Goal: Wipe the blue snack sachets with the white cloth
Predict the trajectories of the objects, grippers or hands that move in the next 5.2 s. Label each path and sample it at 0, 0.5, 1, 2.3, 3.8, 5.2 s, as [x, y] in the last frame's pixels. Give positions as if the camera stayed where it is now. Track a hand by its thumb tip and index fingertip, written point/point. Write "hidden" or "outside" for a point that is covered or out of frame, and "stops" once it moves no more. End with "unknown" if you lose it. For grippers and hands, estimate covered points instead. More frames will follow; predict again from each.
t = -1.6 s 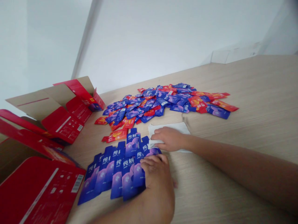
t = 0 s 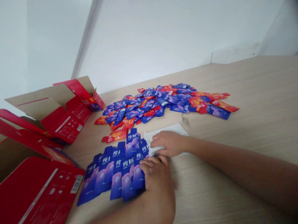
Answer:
right hand: [157, 154]/[155, 151] [157, 153]/[156, 150] [157, 153]/[156, 149] [157, 148]/[156, 146] [157, 150]/[155, 146] [156, 148]/[156, 145]

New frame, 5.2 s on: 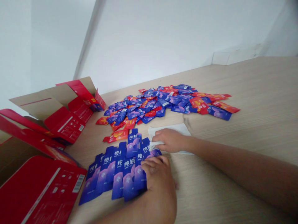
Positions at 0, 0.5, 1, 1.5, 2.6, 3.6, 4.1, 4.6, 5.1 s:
white cloth: [172, 131] [173, 131] [175, 130] [175, 130] [193, 130] [193, 130] [194, 128] [189, 134] [192, 134]
blue snack sachet: hidden hidden hidden hidden hidden [160, 138] [170, 146] stops
left hand: [170, 184]/[156, 159] [169, 183]/[156, 160] [169, 184]/[156, 159] [172, 185]/[156, 159] [166, 171]/[157, 159] [161, 173]/[156, 161] [162, 174]/[156, 162] [165, 179]/[160, 167] [173, 181]/[166, 158]
right hand: [158, 148]/[157, 146] [158, 148]/[158, 146] [159, 145]/[157, 142] [158, 146]/[156, 142] [160, 116]/[161, 112] [165, 150]/[165, 149] [176, 143]/[170, 127] [177, 123]/[172, 116] [175, 136]/[169, 132]

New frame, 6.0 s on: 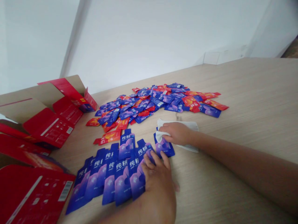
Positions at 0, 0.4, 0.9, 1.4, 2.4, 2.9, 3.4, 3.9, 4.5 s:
left hand: [178, 190]/[162, 153] [176, 187]/[161, 153] [176, 183]/[160, 154] [173, 185]/[160, 154] [172, 185]/[160, 155] [174, 184]/[161, 155] [173, 182]/[159, 155] [174, 185]/[159, 155] [173, 186]/[159, 155]
right hand: [164, 138]/[161, 135] [164, 141]/[161, 138] [165, 136]/[163, 133] [165, 136]/[162, 132] [164, 143]/[160, 139] [163, 146]/[160, 142] [162, 145]/[160, 139] [162, 145]/[160, 140] [163, 138]/[162, 134]

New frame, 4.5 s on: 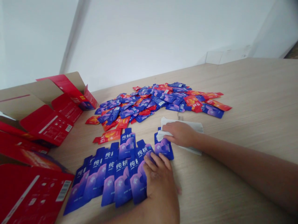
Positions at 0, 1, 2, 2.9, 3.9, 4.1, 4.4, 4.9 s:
white cloth: [183, 129] [183, 129] [183, 129] [181, 130] [180, 132] [184, 129] [178, 133] [179, 132]
right hand: [164, 138]/[164, 134] [165, 136]/[165, 132] [165, 137]/[165, 133] [164, 140]/[163, 136] [163, 143]/[162, 138] [165, 135]/[166, 131] [163, 148]/[163, 143] [163, 146]/[162, 141]

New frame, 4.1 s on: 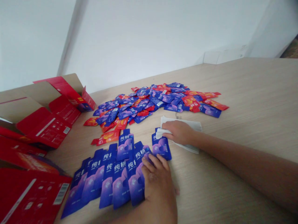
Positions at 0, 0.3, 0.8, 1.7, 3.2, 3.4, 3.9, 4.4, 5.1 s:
white cloth: [182, 129] [176, 133] [177, 132] [180, 130] [181, 129] [180, 129] [180, 129] [181, 128] [178, 131]
right hand: [163, 135]/[165, 131] [161, 149]/[161, 144] [161, 147]/[160, 142] [163, 138]/[162, 134] [162, 137]/[163, 134] [161, 136]/[162, 132] [162, 136]/[163, 132] [163, 135]/[164, 132] [160, 143]/[160, 137]

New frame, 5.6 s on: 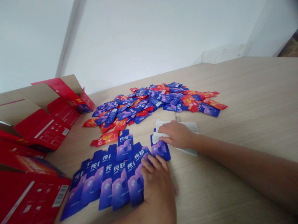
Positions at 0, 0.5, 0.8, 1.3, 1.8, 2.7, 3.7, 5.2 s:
right hand: [160, 140]/[161, 135] [162, 139]/[161, 134] [161, 143]/[160, 139] [160, 150]/[160, 146] [161, 148]/[160, 143] [162, 138]/[162, 134] [160, 148]/[159, 144] [162, 139]/[162, 135]

